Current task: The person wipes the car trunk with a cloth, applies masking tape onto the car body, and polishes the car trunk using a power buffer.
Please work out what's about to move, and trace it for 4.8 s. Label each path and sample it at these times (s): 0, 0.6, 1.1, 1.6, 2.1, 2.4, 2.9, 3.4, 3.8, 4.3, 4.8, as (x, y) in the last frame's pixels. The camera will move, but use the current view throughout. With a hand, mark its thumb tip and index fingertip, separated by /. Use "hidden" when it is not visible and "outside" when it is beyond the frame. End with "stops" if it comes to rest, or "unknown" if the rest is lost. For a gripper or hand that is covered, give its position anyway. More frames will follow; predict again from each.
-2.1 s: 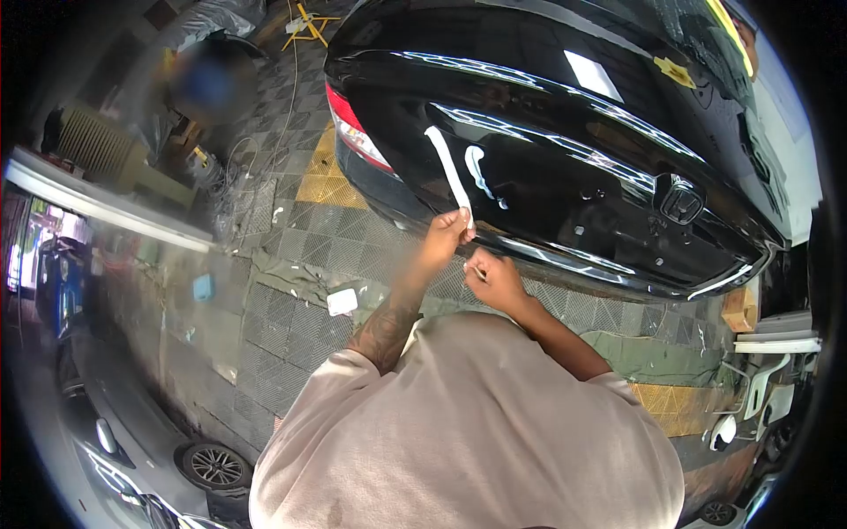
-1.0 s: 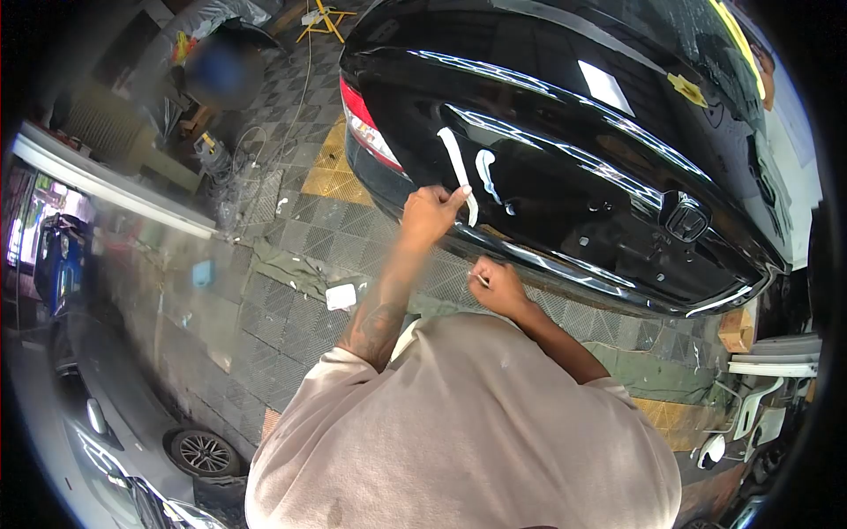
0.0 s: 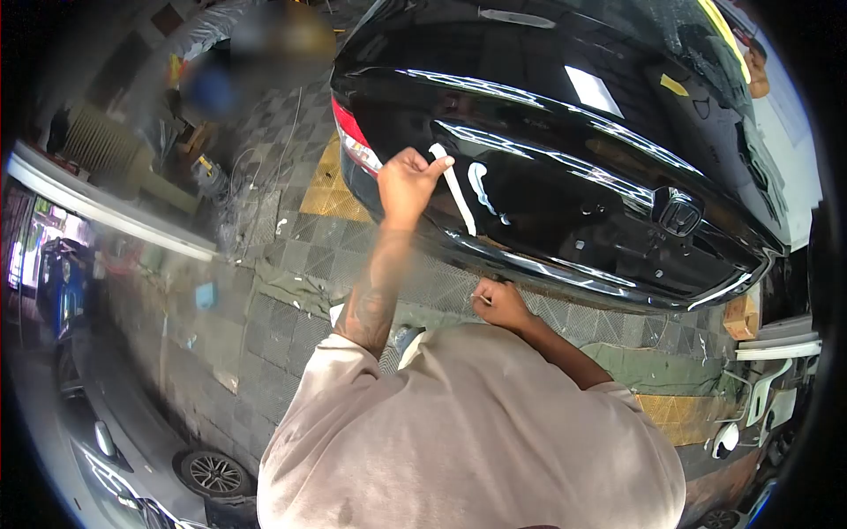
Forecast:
masking tape roll: (484, 300) (470, 300) (445, 311) (438, 327) (454, 334) (485, 343) (518, 381) (516, 382) (479, 364) (463, 358) (447, 347)
left hand: (445, 157)/(421, 176) (424, 134)/(392, 145) (437, 237)/(452, 220) (442, 247)/(470, 238) (437, 264)/(470, 257) (440, 306)/(459, 300) (514, 395)/(521, 382) (504, 389)/(501, 382) (465, 356)/(464, 352) (441, 354)/(447, 339) (430, 357)/(441, 351)
right hand: (476, 300)/(479, 297) (461, 300)/(467, 298) (436, 311)/(441, 309) (430, 324)/(434, 324) (445, 334)/(450, 331) (469, 350)/(485, 332) (506, 387)/(531, 363) (504, 391)/(526, 362) (484, 379)/(484, 377) (467, 369)/(462, 370) (459, 363)/(450, 355)

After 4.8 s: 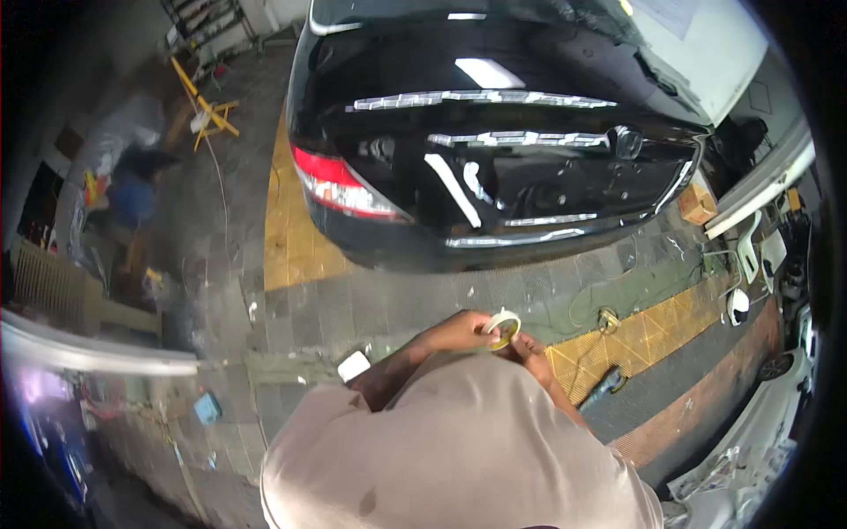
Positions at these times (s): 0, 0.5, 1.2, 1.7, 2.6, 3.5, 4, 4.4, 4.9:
masking tape roll: (500, 329) (457, 46) (502, 51) (492, 54) stops
left hand: (498, 340)/(501, 332) (456, 60)/(454, 63) (500, 49)/(491, 41) (516, 51)/(505, 38) (447, 465)/(437, 465) (411, 467)/(412, 464) (386, 461)/(381, 467) (395, 482)/(380, 479) (383, 489)/(357, 486)
right hand: (517, 336)/(504, 336) (513, 382)/(514, 378) (510, 428)/(512, 426) (544, 430)/(541, 436) (551, 367)/(549, 362) (493, 365)/(493, 366) (501, 368)/(500, 369) (487, 390)/(485, 391) (406, 445)/(418, 441)

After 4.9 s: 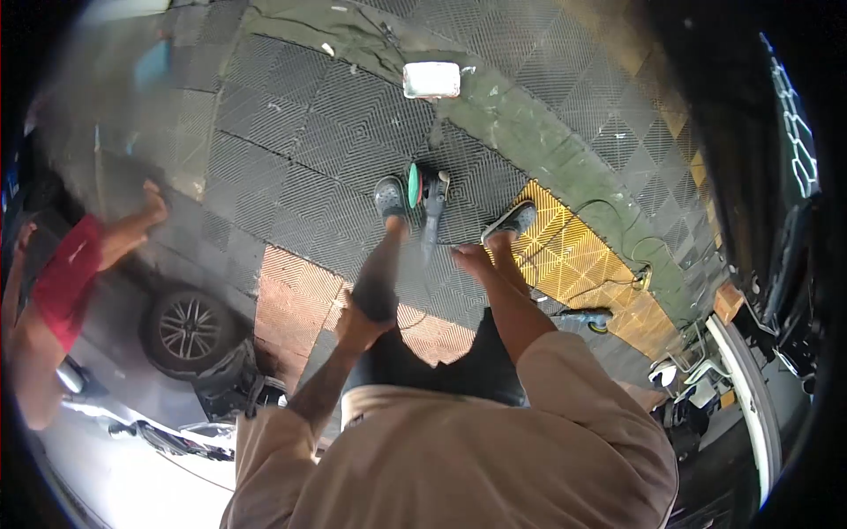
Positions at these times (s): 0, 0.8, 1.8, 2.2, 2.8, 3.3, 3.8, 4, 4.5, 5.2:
power buffer with green pad: (431, 196) (435, 194) (721, 477) (726, 467) hidden (793, 395) (772, 388) (771, 402) (770, 392) (793, 375)
left hand: (393, 327)/(343, 290) (383, 321)/(335, 284) (675, 499)/(711, 472) (692, 485)/(723, 460) unknown
right hand: (446, 253)/(456, 251) (428, 202)/(440, 185) (680, 418)/(704, 386) unknown

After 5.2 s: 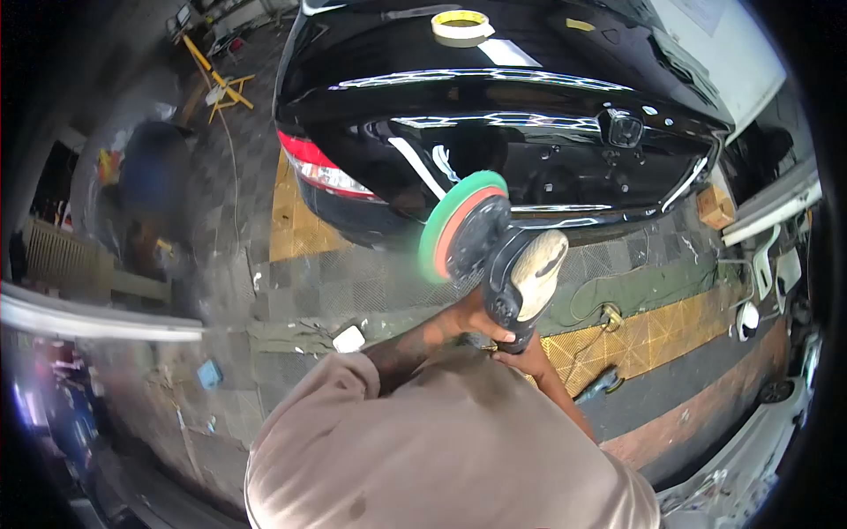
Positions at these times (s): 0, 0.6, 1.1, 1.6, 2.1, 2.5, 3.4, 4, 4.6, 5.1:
power buffer with green pad: (506, 264) (476, 227) (457, 214) (450, 215) (437, 218) (450, 230) (452, 232) (460, 238) (448, 234) (460, 243)
left hand: (509, 340)/(528, 289) (506, 281)/(505, 242) (489, 265)/(486, 225) (484, 261)/(476, 225) (474, 268)/(471, 243) (482, 275)/(478, 247) (488, 278)/(485, 251) (489, 283)/(486, 256) (485, 281)/(480, 252) (493, 284)/(487, 255)
right hand: (493, 360)/(494, 333) (492, 320)/(496, 309) (478, 301)/(482, 291) (470, 300)/(472, 288) (467, 305)/(468, 291) (468, 313)/(468, 303) (471, 321)/(472, 306) (471, 320)/(470, 306) (472, 320)/(468, 304) (474, 326)/(473, 310)

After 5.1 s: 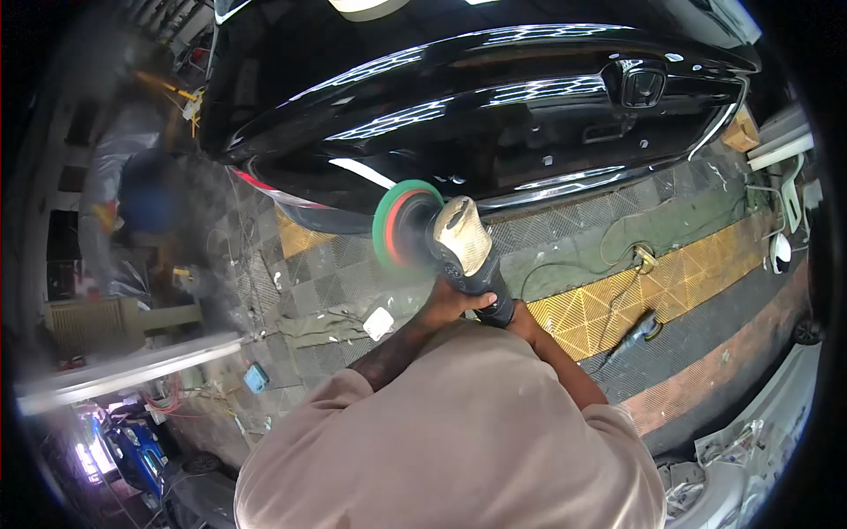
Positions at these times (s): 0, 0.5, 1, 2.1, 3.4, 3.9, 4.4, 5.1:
power buffer with green pad: (453, 242) (438, 239) (439, 231) (428, 215) (433, 217) (439, 218) (441, 215) (448, 230)
left hand: (493, 297)/(485, 258) (484, 296)/(484, 266) (484, 290)/(486, 261) (473, 281)/(465, 232) (477, 281)/(472, 233) (476, 285)/(478, 238) (478, 282)/(473, 234) (484, 290)/(478, 248)
right hand: (484, 329)/(483, 308) (482, 321)/(485, 306) (481, 319)/(484, 307) (489, 307)/(486, 294) (493, 304)/(491, 289) (488, 303)/(489, 291) (482, 303)/(484, 291) (476, 321)/(477, 306)

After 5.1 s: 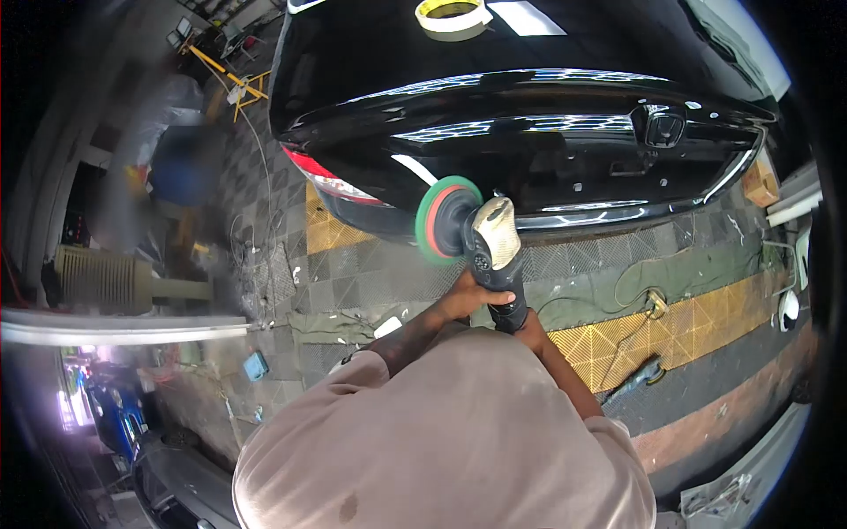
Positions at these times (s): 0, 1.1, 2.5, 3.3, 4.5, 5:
power buffer with green pad: (484, 241) (509, 253) (505, 250) (507, 255) (477, 228) (480, 225)
left hand: (512, 298)/(511, 260) (529, 305)/(532, 279) (525, 305)/(525, 272) (528, 305)/(530, 279) (496, 290)/(508, 257) (499, 291)/(512, 257)
right hand: (497, 332)/(499, 319) (518, 347)/(523, 330) (512, 343)/(516, 327) (516, 346)/(519, 329) (498, 317)/(506, 305) (498, 319)/(506, 305)

